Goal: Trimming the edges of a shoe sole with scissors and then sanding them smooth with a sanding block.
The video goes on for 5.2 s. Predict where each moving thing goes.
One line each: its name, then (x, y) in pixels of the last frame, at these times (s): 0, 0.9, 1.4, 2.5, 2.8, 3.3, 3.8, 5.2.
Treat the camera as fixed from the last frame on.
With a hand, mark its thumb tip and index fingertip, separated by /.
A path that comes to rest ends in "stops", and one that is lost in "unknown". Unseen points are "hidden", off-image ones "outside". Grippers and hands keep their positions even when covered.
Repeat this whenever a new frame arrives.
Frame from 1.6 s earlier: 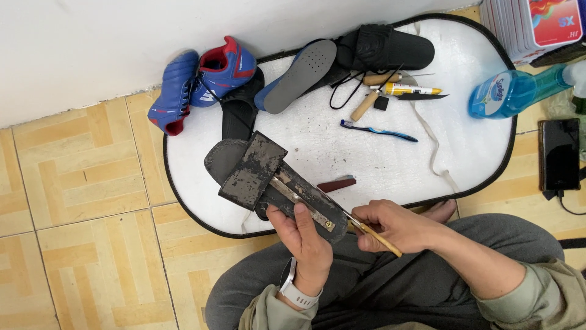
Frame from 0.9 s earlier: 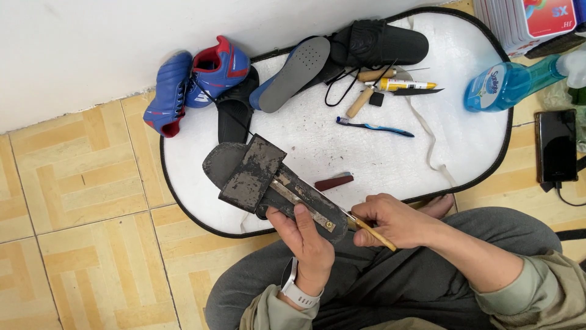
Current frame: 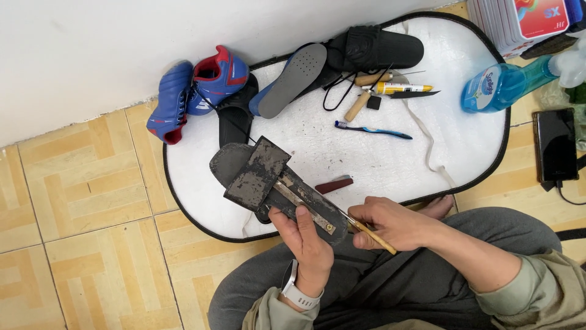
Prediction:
worn black sandal with metal shank: (277, 191) (277, 190) (273, 193) (335, 209) (323, 211) (335, 241) (345, 240) (346, 234)
gold-handled scissors: (353, 221) (350, 218) (352, 206) (439, 141) (422, 155) (354, 199) (350, 209) (350, 205)
left hand: (299, 212)/(292, 194) (298, 213)/(290, 195) (297, 213)/(287, 195) (282, 217)/(273, 176) (271, 205)/(260, 180) (283, 203)/(288, 197) (293, 204)/(293, 197) (298, 202)/(295, 193)
right hand: (355, 245)/(370, 236) (350, 248)/(367, 234) (345, 230)/(359, 230) (402, 188)/(402, 144) (390, 203)/(389, 167) (358, 226)/(365, 210) (366, 226)/(366, 214) (369, 217)/(373, 211)

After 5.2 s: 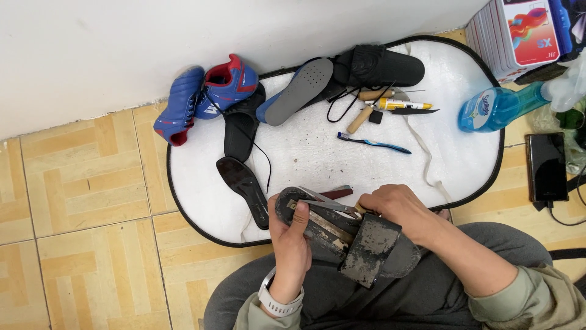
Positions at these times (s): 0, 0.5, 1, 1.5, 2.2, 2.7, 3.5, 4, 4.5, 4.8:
worn black sandal with metal shank: (346, 237) (347, 237) (347, 236) (350, 236) (347, 237) (349, 237) (349, 236) (349, 236) (346, 240) (284, 227)
gold-handled scissors: (350, 210) (349, 211) (349, 211) (348, 211) (349, 214) (349, 214) (350, 213) (351, 212) (367, 173) (368, 164)
left hand: (301, 204)/(297, 196) (300, 204)/(299, 201) (298, 204)/(298, 202) (299, 204)/(299, 201) (300, 206)/(296, 200) (299, 207)/(298, 202) (301, 206)/(298, 202) (301, 208)/(297, 201) (318, 209)/(309, 200) (230, 199)/(241, 200)
right hand: (368, 222)/(372, 216) (366, 223)/(368, 217) (362, 214)/(364, 215) (362, 227)/(367, 221) (361, 224)/(369, 224) (357, 218)/(366, 218) (364, 222)/(371, 217) (361, 215)/(367, 216) (365, 187)/(378, 184) (377, 176)/(383, 166)

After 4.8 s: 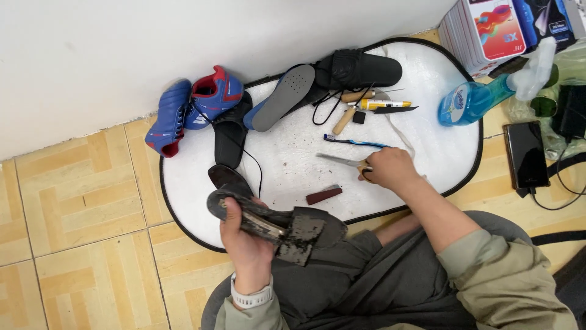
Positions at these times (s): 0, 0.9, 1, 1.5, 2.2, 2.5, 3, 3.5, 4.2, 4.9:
worn black sandal with metal shank: (277, 226) (271, 205) (274, 206) (281, 200) (280, 207) (283, 208) (266, 209) (257, 214) (275, 216) (269, 215)
gold-handled scissors: (357, 164) (333, 157) stops
reddish-brown sanding block: (324, 195) (324, 195) hidden hidden hidden hidden hidden (353, 155) (350, 173) (348, 173)
left hand: (224, 201)/(235, 202) (218, 201)/(229, 193) (221, 200)/(232, 193) (281, 207)/(275, 191) (289, 208)/(279, 193) (293, 210)/(283, 195) (277, 208)/(263, 196) (272, 213)/(257, 199) (290, 215)/(277, 202) (289, 211)/(275, 200)
right hand: (367, 175)/(372, 166) (342, 169)/(332, 157) (340, 206)/(331, 171) (341, 196)/(338, 190) (341, 199)/(346, 185) (342, 203)/(326, 181) (334, 190)/(324, 176) (360, 170)/(355, 154) (345, 183)/(345, 183) (366, 185)/(351, 187)

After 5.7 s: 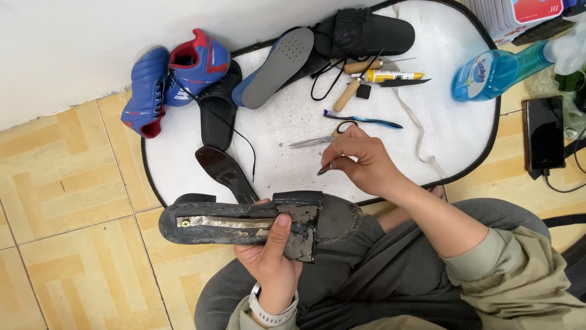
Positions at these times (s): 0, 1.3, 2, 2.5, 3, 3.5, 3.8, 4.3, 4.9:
reddish-brown sanding block: (326, 169) (332, 183) (331, 184) (350, 163) (333, 180) (339, 175) (330, 173) (354, 168) (339, 183)
left hand: (284, 220)/(267, 205) (283, 218)/(268, 202) (282, 220)/(266, 202) (279, 218)/(264, 201) (283, 219)/(267, 202) (282, 218)/(267, 200) (285, 219)/(269, 201) (282, 212)/(263, 197) (322, 228)/(271, 194)
right hand: (332, 165)/(324, 166) (345, 175)/(329, 184) (352, 176)/(331, 180) (371, 163)/(350, 164) (350, 177)/(331, 179) (360, 175)/(339, 175) (348, 171)/(330, 172) (356, 168)/(351, 158) (343, 187)/(343, 186)

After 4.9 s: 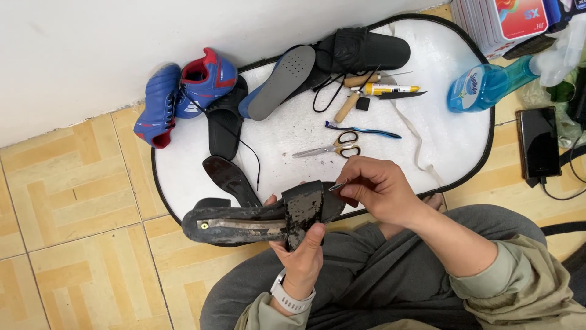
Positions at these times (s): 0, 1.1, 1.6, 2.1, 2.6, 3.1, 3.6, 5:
reddish-brown sanding block: (339, 187) (337, 180) (337, 189) (344, 183) (334, 187) (354, 183) (331, 190) (340, 196)
left hand: (323, 229)/(275, 198) (304, 217)/(278, 197) (307, 220)/(283, 196) (305, 220)/(279, 196) (307, 221)/(282, 197) (301, 219)/(274, 194) (305, 223)/(281, 197) (290, 222)/(265, 198)
right hand: (343, 191)/(342, 189) (345, 179)/(334, 179) (343, 183)/(336, 189) (357, 183)/(345, 188) (345, 181)/(333, 184) (375, 188)/(357, 188) (348, 187)/(332, 188) (357, 197)/(342, 199)

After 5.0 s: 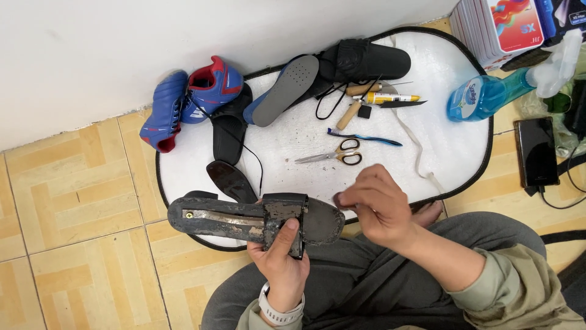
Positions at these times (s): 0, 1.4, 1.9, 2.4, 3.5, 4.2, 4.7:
worn black sandal with metal shank: (257, 221) (275, 215) (276, 214) (274, 215) (277, 215) (278, 214) (272, 213)
reddish-brown sanding block: (341, 200) (337, 197) (344, 183) (337, 198) (333, 196) (336, 193) (346, 188)
left hand: (292, 226)/(267, 202) (310, 227)/(287, 198) stops
right hand: (357, 201)/(342, 202) (353, 191)/(336, 196) (362, 183)/(343, 186) (350, 189)/(335, 195) (356, 192)/(338, 193) (351, 187)/(335, 190) (364, 191)/(346, 192)

